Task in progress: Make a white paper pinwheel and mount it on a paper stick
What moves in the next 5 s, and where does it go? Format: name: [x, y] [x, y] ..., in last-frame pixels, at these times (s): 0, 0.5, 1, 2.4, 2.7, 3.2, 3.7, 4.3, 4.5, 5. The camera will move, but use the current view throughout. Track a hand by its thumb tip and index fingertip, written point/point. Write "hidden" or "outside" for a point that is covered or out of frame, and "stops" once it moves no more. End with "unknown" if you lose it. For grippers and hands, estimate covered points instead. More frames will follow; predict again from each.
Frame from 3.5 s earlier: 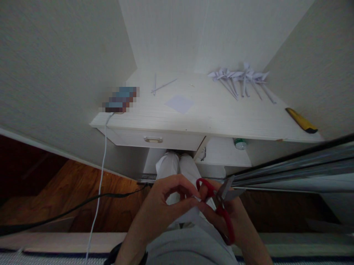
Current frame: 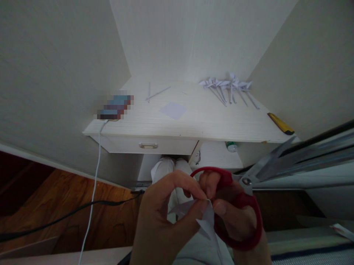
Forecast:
red-handled scissors: [246, 182] [247, 160] [219, 113] [207, 110] [210, 110] [196, 126] [196, 131] [196, 125] [197, 127] [204, 118]
white paper square with slits: [204, 225] [208, 198] [193, 135] [183, 120] [184, 125] [176, 123] [175, 127] [176, 126] [175, 130] [186, 141]
left hand: [200, 198]/[204, 205] [204, 177]/[207, 178] [195, 123]/[191, 120] [189, 115]/[188, 111] [189, 118]/[189, 117] [190, 113]/[187, 116] [186, 118]/[186, 118] [188, 116]/[184, 118] [186, 119]/[184, 120] [185, 130]/[187, 127]
right hand: [213, 203]/[207, 202] [215, 174]/[210, 180] [197, 122]/[194, 128] [189, 115]/[190, 121] [194, 113]/[192, 120] [188, 130]/[193, 125] [190, 137]/[196, 130] [184, 128]/[193, 129] [193, 131]/[192, 126] [186, 127]/[193, 129]

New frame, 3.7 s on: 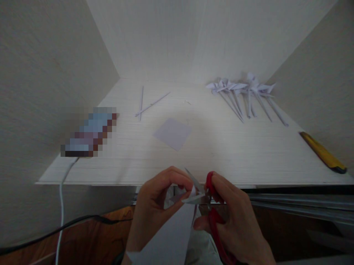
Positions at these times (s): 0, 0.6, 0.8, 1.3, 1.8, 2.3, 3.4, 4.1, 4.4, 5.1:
red-handled scissors: [209, 197] [213, 203] [215, 205] [232, 204] [246, 241] [246, 233] [233, 220] [234, 219] [249, 219] [227, 231]
white paper square with slits: [173, 239] [174, 248] [173, 247] [196, 258] outside outside outside outside outside outside
left hand: [195, 191]/[195, 199] [200, 201]/[191, 204] [195, 197]/[191, 201] [192, 208]/[196, 212] [198, 261]/[210, 261] [201, 256]/outside [193, 230]/[198, 232] [200, 243]/[198, 232] [188, 231]/[188, 222] [195, 251]/[200, 253]
right hand: [199, 205]/[211, 201] [191, 217]/[206, 202] [210, 239]/[203, 187] [196, 236]/[208, 216] [206, 264]/outside [203, 264]/[223, 257] [198, 246]/[211, 239] [203, 238]/[211, 235] [216, 231]/[221, 235] [201, 245]/[203, 241]

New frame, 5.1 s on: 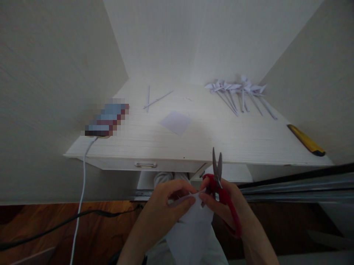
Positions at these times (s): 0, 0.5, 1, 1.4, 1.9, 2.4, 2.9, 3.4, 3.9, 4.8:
red-handled scissors: [218, 184] [230, 185] [227, 173] [221, 167] [223, 182] [223, 187] [222, 192] [221, 171] stops
white paper square with slits: [191, 222] [195, 212] [193, 187] [193, 184] [191, 191] [189, 192] [189, 194] [190, 196] [190, 197] [190, 200]
left hand: [194, 198]/[198, 200] [199, 190]/[199, 198] [195, 170]/[197, 174] [194, 166]/[197, 169] [195, 172]/[197, 176] [194, 174]/[193, 178] [193, 174]/[193, 178] [187, 175]/[193, 177] [188, 174]/[194, 176] [186, 176]/[192, 180]
right hand: [199, 194]/[200, 194] [204, 188]/[205, 191] [202, 169]/[201, 170] [199, 163]/[199, 166] [198, 170]/[199, 175] [197, 174]/[195, 177] [199, 178]/[194, 177] [196, 173]/[198, 175] [195, 174]/[197, 178] [194, 175]/[197, 180]

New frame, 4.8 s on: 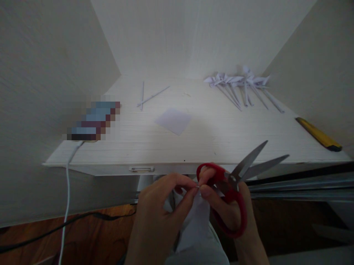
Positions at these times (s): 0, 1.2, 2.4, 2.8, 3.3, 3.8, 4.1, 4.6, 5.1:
red-handled scissors: [233, 180] [233, 184] [242, 180] [247, 186] [250, 194] [253, 197] [253, 200] [250, 196] [238, 185]
white paper square with slits: [196, 219] [196, 213] [207, 239] [205, 242] [204, 243] [208, 245] [211, 245] [201, 238] [197, 237]
left hand: [189, 186]/[196, 192] [189, 187]/[197, 191] [204, 199]/[201, 204] [202, 202]/[205, 208] [205, 206]/[204, 212] [204, 208]/[210, 214] [204, 208]/[209, 219] [199, 205]/[205, 203] [196, 199]/[198, 201]
right hand: [198, 185]/[202, 192] [201, 184]/[201, 189] [205, 202]/[209, 199] [208, 208]/[209, 207] [209, 212]/[211, 213] [209, 212]/[209, 213] [210, 219]/[213, 221] [204, 201]/[212, 205] [210, 196]/[206, 194]

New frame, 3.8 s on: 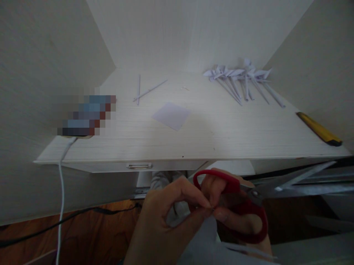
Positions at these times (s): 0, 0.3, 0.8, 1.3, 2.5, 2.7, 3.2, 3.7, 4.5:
red-handled scissors: [254, 194] [255, 197] [252, 193] [239, 181] [211, 197] [211, 197] [211, 196] [212, 198] [215, 197]
white paper square with slits: [207, 244] [210, 245] [200, 236] [196, 236] [187, 237] [187, 237] [184, 237] [184, 237] [195, 234]
left hand: [203, 205]/[209, 212] [203, 205]/[208, 217] [198, 202]/[204, 200] [195, 196]/[197, 199] [193, 198]/[197, 200] [194, 199]/[197, 196] [195, 198]/[196, 198] [196, 197]/[195, 197] [192, 193]/[193, 189]
right hand: [208, 211]/[208, 210] [210, 218]/[212, 219] [203, 198]/[211, 202] [210, 194]/[206, 191] [215, 202]/[212, 197] [215, 204]/[213, 200] [216, 201]/[214, 200] [214, 199]/[214, 198] [209, 200]/[209, 198]

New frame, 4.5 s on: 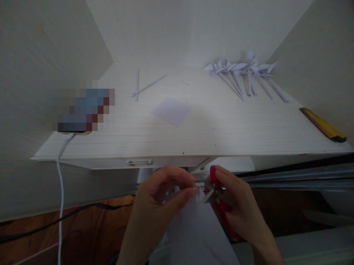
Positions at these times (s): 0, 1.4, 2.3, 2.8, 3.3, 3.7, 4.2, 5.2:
red-handled scissors: [216, 194] [221, 188] [221, 194] [234, 197] [258, 209] [252, 194] [241, 219] [257, 232]
white paper square with slits: [196, 232] [202, 227] [202, 232] outside outside [202, 228] outside outside
left hand: [193, 190]/[195, 186] [200, 194]/[205, 197] [199, 190]/[196, 204] [209, 210]/[207, 228] [183, 203]/[182, 223] [169, 198]/[176, 205] [207, 237]/[212, 241] [213, 241]/[223, 258]
right hand: [210, 196]/[210, 194] [201, 198]/[202, 192] [202, 204]/[207, 204] [211, 209]/[216, 214] [232, 231]/[227, 217] [224, 209]/[225, 205] [218, 226]/[220, 225] [222, 242]/[230, 252]

